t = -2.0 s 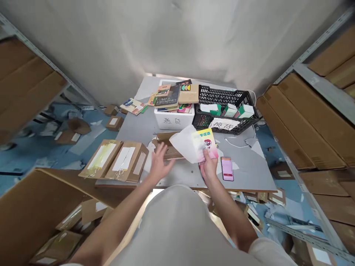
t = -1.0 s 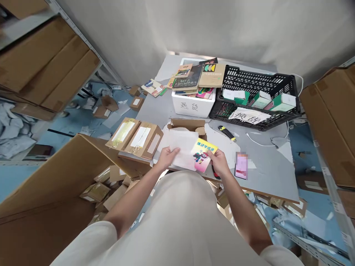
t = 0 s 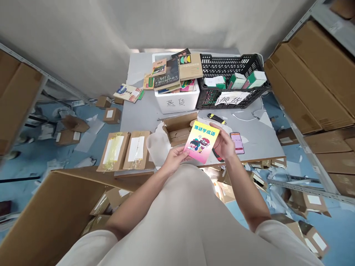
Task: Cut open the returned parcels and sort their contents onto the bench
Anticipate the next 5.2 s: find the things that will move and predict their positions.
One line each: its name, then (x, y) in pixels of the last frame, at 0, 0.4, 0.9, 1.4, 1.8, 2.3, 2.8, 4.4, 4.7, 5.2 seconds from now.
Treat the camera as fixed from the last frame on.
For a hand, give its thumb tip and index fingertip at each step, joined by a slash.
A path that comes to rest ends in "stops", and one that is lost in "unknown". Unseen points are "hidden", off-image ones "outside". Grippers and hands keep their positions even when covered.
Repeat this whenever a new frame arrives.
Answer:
yellow and pink book: (201, 142) (194, 135) (197, 135) (203, 142) (191, 134) (186, 129) (177, 72) (173, 69) stops
white foam wrapping sheet: (158, 146) (158, 146) (158, 146) (158, 146) (158, 146) (158, 146) (159, 149) (180, 130) (213, 135) (242, 171)
opened cardboard box: (180, 129) (180, 129) (180, 129) (180, 129) (180, 129) (180, 129) (180, 129) (224, 127) (255, 152) (273, 212)
left hand: (191, 151)/(194, 149) (177, 140)/(193, 142) (187, 147)/(188, 143) (195, 150)/(199, 149) (179, 145)/(182, 144) (172, 138)/(177, 138) (169, 164)/(164, 156) (192, 140)/(188, 137) (221, 143)/(216, 146) (248, 181)/(246, 172)
right hand: (218, 131)/(209, 127) (207, 129)/(207, 125) (211, 122)/(207, 120) (204, 128)/(198, 119) (201, 118)/(197, 116) (190, 111)/(191, 113) (186, 66)/(185, 68) (232, 165)/(244, 148) (246, 190)/(281, 181) (274, 240)/(295, 246)

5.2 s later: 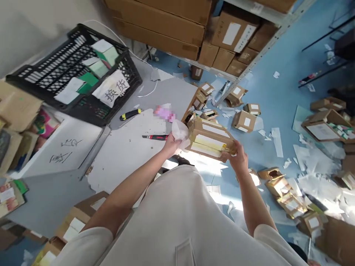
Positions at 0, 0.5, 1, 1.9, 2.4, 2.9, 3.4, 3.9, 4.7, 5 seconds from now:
white foam wrapping sheet: (180, 133) (198, 123) (192, 131) hidden hidden hidden hidden hidden hidden hidden
opened cardboard box: (210, 138) (223, 133) hidden hidden hidden hidden hidden hidden hidden hidden
taped cardboard parcel with white labels: (83, 219) (83, 219) (83, 219) (83, 219) (83, 219) (95, 223) (134, 162) stops
left hand: (184, 138)/(181, 131) (194, 129)/(194, 133) (155, 139)/(155, 143) (141, 148)/(140, 149) (117, 205)/(132, 199) (92, 255)/(101, 242) (125, 181)/(115, 180) (134, 182)/(125, 180) (119, 186)/(123, 182) (134, 190)/(126, 185)
right hand: (224, 151)/(233, 140) (238, 143)/(240, 144) (197, 133)/(196, 130) (167, 121)/(166, 117) (134, 141)/(129, 139) (84, 210)/(83, 200) (148, 156)/(149, 148) (153, 154)/(151, 147) (142, 146)/(142, 145) (152, 151)/(148, 146)

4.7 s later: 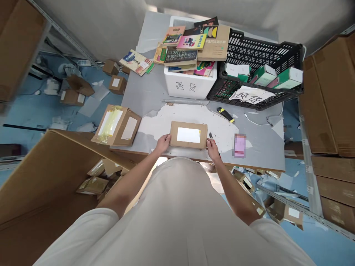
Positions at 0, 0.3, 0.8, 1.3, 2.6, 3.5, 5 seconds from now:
taped cardboard parcel with white labels: (189, 136) (188, 137) (188, 138) (189, 130) (188, 137) (190, 135) (189, 127)
red and black utility knife: (211, 138) (211, 138) (211, 138) (211, 138) (211, 138) hidden (172, 118)
left hand: (169, 136)/(171, 136) (168, 148)/(169, 139) (171, 139)/(171, 139) (171, 129)/(171, 128) (170, 135)/(172, 134) (174, 140)/(171, 134) (180, 136)/(184, 133)
right hand: (208, 142)/(205, 139) (204, 151)/(206, 144) (206, 142)/(206, 141) (208, 133)/(205, 131) (207, 138)/(204, 136) (207, 135)/(205, 134) (191, 128)/(180, 124)

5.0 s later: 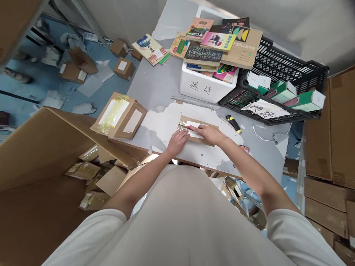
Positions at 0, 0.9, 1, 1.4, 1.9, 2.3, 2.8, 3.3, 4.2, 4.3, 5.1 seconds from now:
red and black utility knife: (194, 129) (200, 132) (201, 131) (227, 139) (229, 144) (225, 146) (224, 153) (221, 154) (204, 158) (201, 158) (224, 137)
left hand: (186, 140)/(191, 136) (187, 139)/(190, 136) (187, 139)/(190, 136) (188, 138)/(190, 135) (194, 142)/(194, 126) (193, 143)/(196, 122) (193, 142)/(195, 122) (197, 140)/(192, 119) (199, 120)/(201, 108) (200, 120)/(202, 111) (187, 131)/(183, 115)
right hand: (200, 133)/(189, 127) (208, 133)/(195, 129) (211, 133)/(198, 130) (238, 144)/(221, 137) (232, 151)/(231, 140) (226, 149)/(226, 138) (224, 154)/(222, 144) (221, 156)/(223, 149) (204, 158)/(202, 156) (202, 157)/(200, 155) (223, 139)/(221, 138)

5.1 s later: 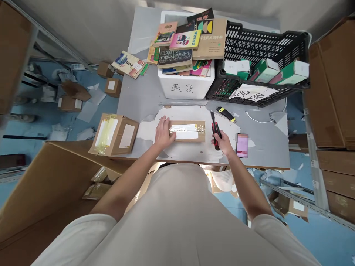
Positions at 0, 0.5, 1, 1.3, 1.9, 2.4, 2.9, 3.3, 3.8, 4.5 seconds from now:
taped cardboard parcel with white labels: (187, 132) (187, 131) (187, 133) (188, 132) (187, 135) (187, 142) (187, 142) (188, 144) (189, 137) (189, 137)
red and black utility knife: (215, 131) (214, 140) (213, 143) (215, 150) (212, 137) (211, 141) (209, 148) (212, 132) (208, 122) (186, 135)
left hand: (177, 133)/(170, 119) (186, 140)/(180, 121) (184, 143)/(182, 121) (186, 143)/(182, 120) (172, 142)/(170, 138) (167, 141)/(169, 141) (172, 154)/(172, 148) (170, 140)/(170, 144) (182, 146)/(185, 143) (181, 147)/(184, 143)
right hand: (214, 133)/(213, 131) (214, 143)/(215, 134) (215, 147)/(211, 138) (218, 157)/(215, 146) (204, 141)/(210, 141) (206, 144)/(209, 145) (202, 157)/(207, 153) (207, 138)/(212, 139) (206, 130)/(208, 124) (195, 138)/(180, 134)

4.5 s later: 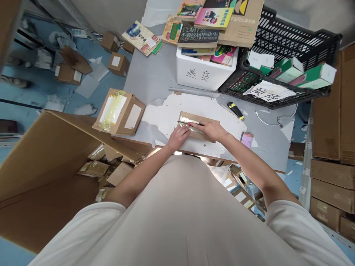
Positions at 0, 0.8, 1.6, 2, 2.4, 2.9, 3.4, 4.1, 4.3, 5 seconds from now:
taped cardboard parcel with white labels: (197, 127) (200, 125) (204, 123) (205, 122) (205, 120) (205, 124) (207, 125) (196, 125) stops
red and black utility knife: (195, 124) (240, 137) (230, 134) (227, 142) (237, 143) (219, 125) (221, 144) (226, 127) (224, 130) (222, 140)
left hand: (189, 136)/(192, 133) (191, 135)/(193, 131) (196, 137)/(197, 114) (197, 135)/(197, 113) (198, 134)/(195, 111) (197, 135)/(192, 125) (205, 116)/(202, 104) (185, 124)/(175, 110) (190, 131)/(190, 112) (193, 135)/(189, 111)
right hand: (204, 129)/(190, 123) (246, 147)/(238, 135) (231, 139)/(229, 129) (229, 144)/(224, 134) (238, 147)/(236, 139) (218, 126)/(217, 125) (220, 147)/(218, 145) (223, 129)/(222, 128) (221, 132)/(221, 130) (222, 144)/(223, 136)

